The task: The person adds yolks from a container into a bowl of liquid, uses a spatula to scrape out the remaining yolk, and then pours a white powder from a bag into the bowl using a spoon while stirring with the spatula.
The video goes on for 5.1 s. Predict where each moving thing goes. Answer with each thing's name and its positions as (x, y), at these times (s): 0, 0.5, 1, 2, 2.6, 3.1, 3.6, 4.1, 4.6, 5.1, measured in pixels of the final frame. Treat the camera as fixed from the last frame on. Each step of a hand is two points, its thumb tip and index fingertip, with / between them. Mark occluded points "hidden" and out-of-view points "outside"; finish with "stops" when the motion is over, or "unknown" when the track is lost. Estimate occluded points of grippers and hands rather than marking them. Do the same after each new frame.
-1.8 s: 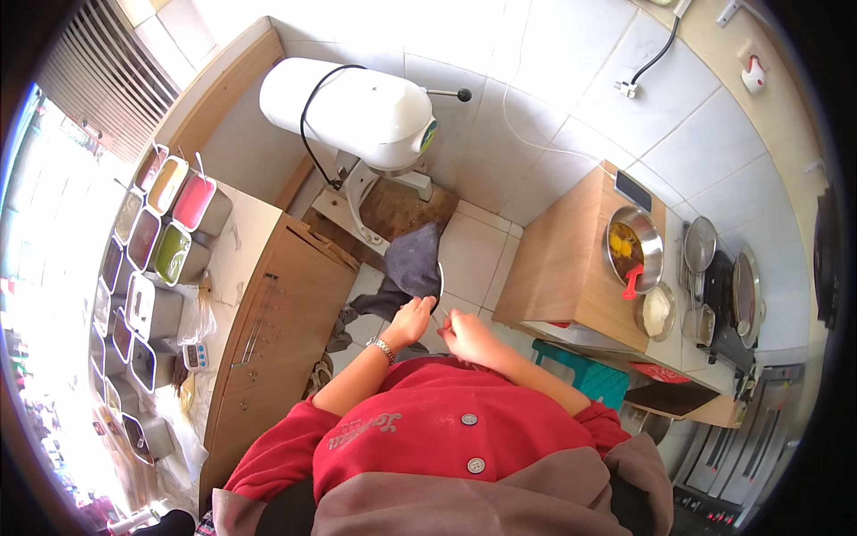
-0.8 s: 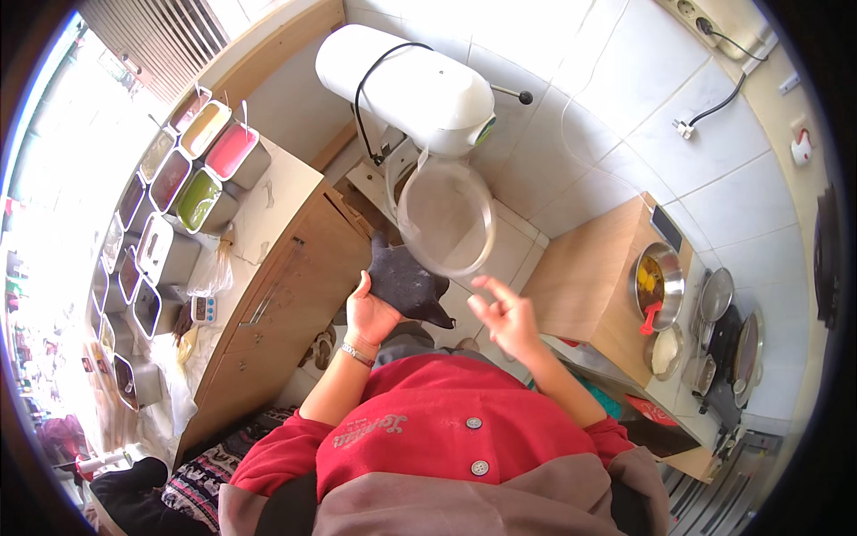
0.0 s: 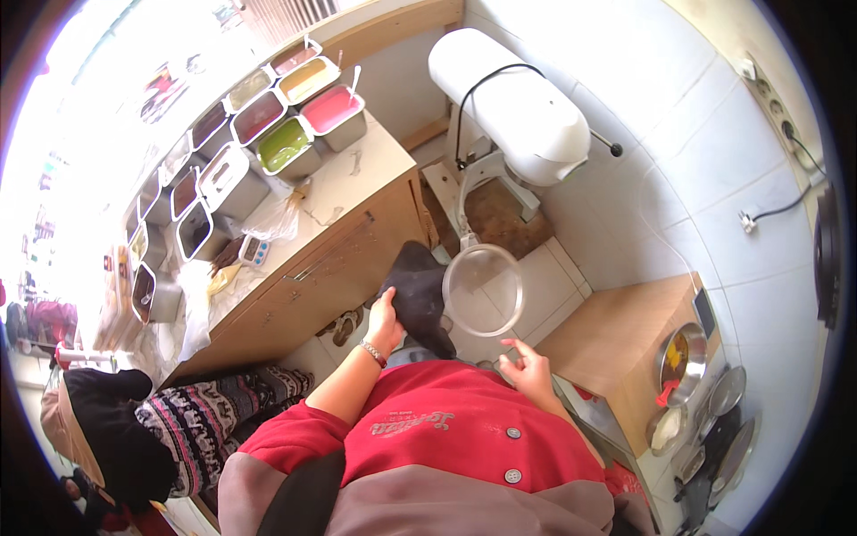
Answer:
dark gray cloth: (418, 292) (393, 286) (384, 229) (388, 238) (401, 254) (432, 263) (497, 291) (492, 317) (502, 298) (432, 287)
round metal sieve with wire handle: (483, 289) (544, 253) (539, 267) (552, 274) (574, 301) (561, 282) (545, 231) (535, 221) (542, 231) (529, 240)
left hand: (392, 288)/(403, 285) (394, 279)/(386, 280) (371, 239)/(370, 230) (364, 243)/(357, 248) (371, 234)/(365, 245) (440, 285)/(431, 284) (478, 324)/(471, 300) (480, 265)/(479, 277) (468, 285)/(470, 278) (415, 259)/(414, 263)
right hand: (504, 360)/(506, 343) (528, 325)/(533, 318) (522, 336)/(527, 329) (529, 338)/(535, 332) (540, 354)/(547, 349) (522, 341)/(533, 346) (501, 316)/(523, 306) (514, 328)/(529, 316) (525, 324)/(539, 322) (517, 324)/(523, 303)

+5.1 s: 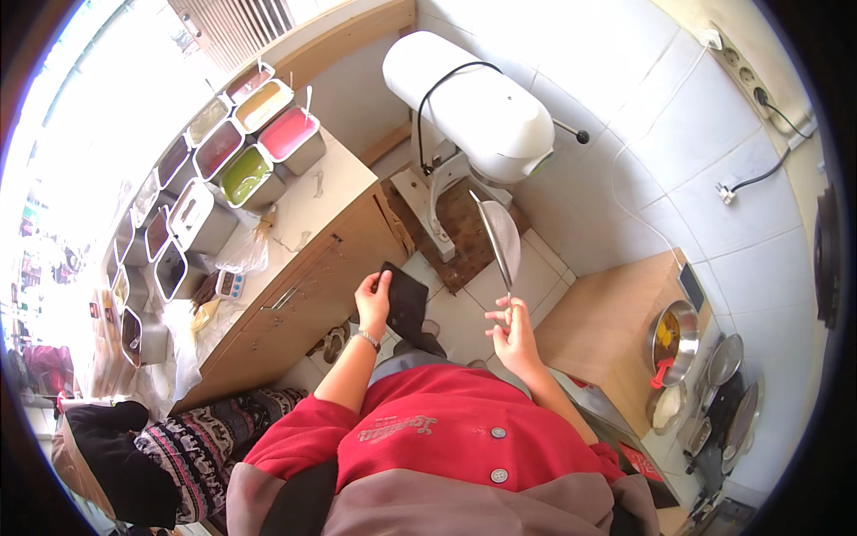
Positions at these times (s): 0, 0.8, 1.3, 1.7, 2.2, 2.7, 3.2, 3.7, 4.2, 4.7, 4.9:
dark gray cloth: (406, 303) (366, 282) (380, 260) (380, 260) hidden hidden hidden hidden hidden hidden hidden
round metal sieve with wire handle: (499, 241) (493, 256) (503, 249) (486, 260) (555, 212) (608, 238) (630, 252) (610, 291) stops
red spatula: (662, 371) (662, 371) (662, 371) (662, 371) (662, 371) (671, 364) (681, 362) (658, 370) (667, 358) (665, 350) (666, 357)
left hand: (388, 274)/(388, 277) (343, 258)/(341, 264) (357, 254)/(352, 252) (474, 257)/(477, 246) (578, 192)/(578, 219) (637, 230)/(627, 263) (654, 277)/(641, 290) (641, 315)/(630, 321) stops
right hand: (497, 326)/(500, 305) (492, 335)/(501, 334) (492, 323)/(500, 324) (482, 330)/(485, 324) (639, 365)/(651, 373) (660, 388)/(664, 385) (675, 381)/(675, 381) (655, 391)/(648, 393) (658, 385)/(657, 385) (663, 375)/(657, 375) (661, 380)/(654, 382)

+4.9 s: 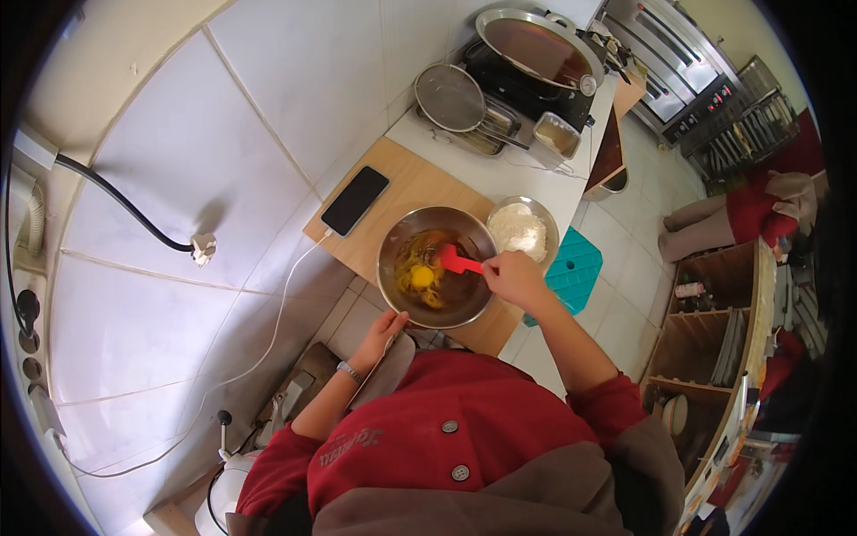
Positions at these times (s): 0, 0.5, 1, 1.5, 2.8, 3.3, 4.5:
red spatula: (461, 263) (463, 282) (454, 277) (471, 284) (457, 263) (472, 278) (473, 269)
left hand: (404, 313)/(415, 317) (406, 316)/(418, 314) (407, 315)/(419, 318) (407, 316)/(418, 317) (404, 315)/(391, 284) stops

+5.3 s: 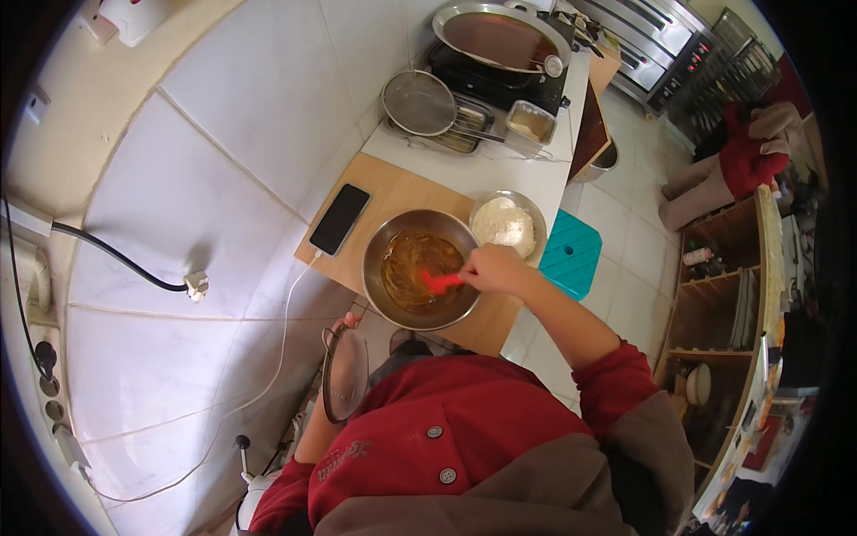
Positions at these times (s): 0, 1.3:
round metal sieve with wire handle: (345, 373) (637, 251)
red spatula: (443, 281) (466, 263)
left hand: (349, 317)/(360, 325) (354, 248)/(320, 221)
right hand: (468, 272)/(472, 272) (536, 284)/(533, 285)

